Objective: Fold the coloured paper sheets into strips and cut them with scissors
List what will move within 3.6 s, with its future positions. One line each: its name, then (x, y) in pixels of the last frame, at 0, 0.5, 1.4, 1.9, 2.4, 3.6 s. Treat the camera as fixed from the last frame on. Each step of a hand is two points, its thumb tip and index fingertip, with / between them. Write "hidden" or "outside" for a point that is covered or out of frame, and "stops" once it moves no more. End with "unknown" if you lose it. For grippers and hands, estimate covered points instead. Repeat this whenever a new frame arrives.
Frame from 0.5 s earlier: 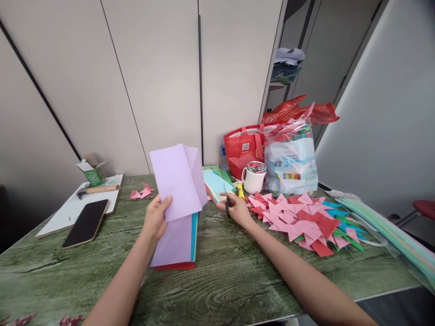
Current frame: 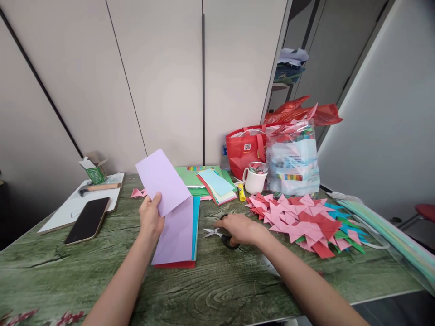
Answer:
pile of pink and red folded paper pieces: (298, 221) (298, 221) (313, 222) (316, 224) (316, 223) (305, 229)
right hand: (235, 243)/(217, 230) (234, 230)/(227, 220) (251, 213)/(248, 207) (248, 211)/(249, 208) (254, 211)/(255, 213) unknown

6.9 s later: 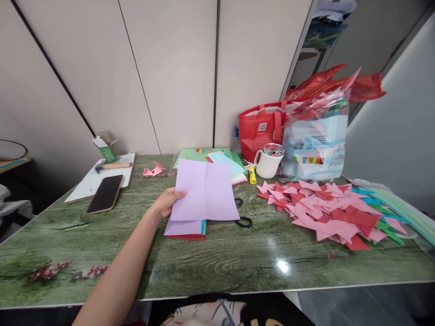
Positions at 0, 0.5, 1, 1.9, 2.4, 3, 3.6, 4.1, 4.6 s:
lilac paper sheet: (205, 191) (198, 180) (185, 161) (198, 173) (204, 189) (214, 188) (221, 180) (174, 148) (199, 150)
black-handled scissors: (240, 216) (240, 216) (236, 218) (257, 177) (252, 171) (260, 177) (269, 167) (219, 204) (220, 208)
left hand: (191, 196)/(191, 194) (184, 186)/(183, 184) (170, 174)/(168, 172) (177, 180)/(176, 179) (174, 190)/(179, 181) (168, 190)/(187, 179) (212, 182)/(211, 169) (173, 155)/(176, 147) (199, 162)/(192, 148)

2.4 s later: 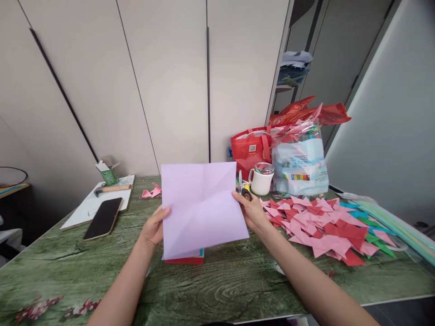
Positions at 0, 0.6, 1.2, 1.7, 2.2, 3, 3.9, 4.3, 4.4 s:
lilac paper sheet: (203, 207) (212, 206) (218, 198) (175, 170) (197, 172) (198, 183) stops
black-handled scissors: (243, 189) (252, 194) (258, 185) (213, 220) (214, 224) (217, 221) stops
left hand: (175, 209)/(179, 200) (169, 210)/(186, 198) (209, 200)/(208, 188) (173, 176)/(177, 169) (197, 183)/(191, 170) (204, 192)/(200, 188) (203, 196)/(205, 202) stops
right hand: (233, 193)/(234, 187) (240, 192)/(243, 190) (247, 183)/(249, 181) (207, 233)/(201, 212) (204, 234)/(201, 224) (206, 234)/(207, 217) (206, 235)/(206, 221) stops

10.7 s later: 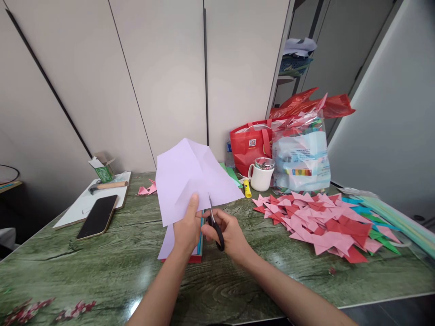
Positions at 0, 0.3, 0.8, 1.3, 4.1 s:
lilac paper sheet: (194, 180) (195, 183) (196, 181) (196, 182) (203, 183)
left hand: (196, 192)/(192, 187) (199, 193)/(193, 187) (201, 194)/(195, 188) (201, 194)/(194, 188) (205, 198)/(201, 193)

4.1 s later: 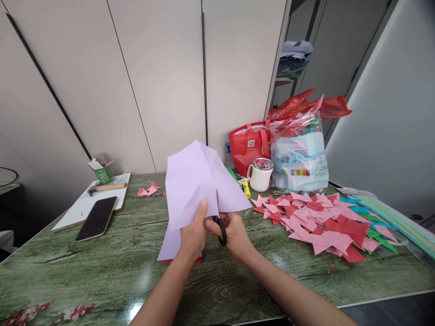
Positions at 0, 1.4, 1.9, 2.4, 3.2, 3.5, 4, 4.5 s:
lilac paper sheet: (203, 184) (204, 182) (212, 183) (199, 172) (190, 182) (184, 181) (176, 183) (178, 188)
black-handled scissors: (220, 222) (221, 222) (226, 214) (223, 217) (223, 218) (223, 221) (224, 227) (222, 232)
left hand: (204, 199)/(200, 194) (204, 201)/(202, 192) (169, 184)/(187, 184) (190, 200)/(191, 187) (189, 204)/(190, 188) (184, 202)/(185, 189) (177, 205)/(176, 187) (179, 209)/(180, 193)
right hand: (203, 226)/(203, 216) (204, 224)/(202, 211) (209, 215)/(215, 215) (208, 224)/(207, 210) (211, 226)/(210, 221) (211, 230)/(213, 219) (221, 237)/(219, 232) (222, 244)/(206, 232)

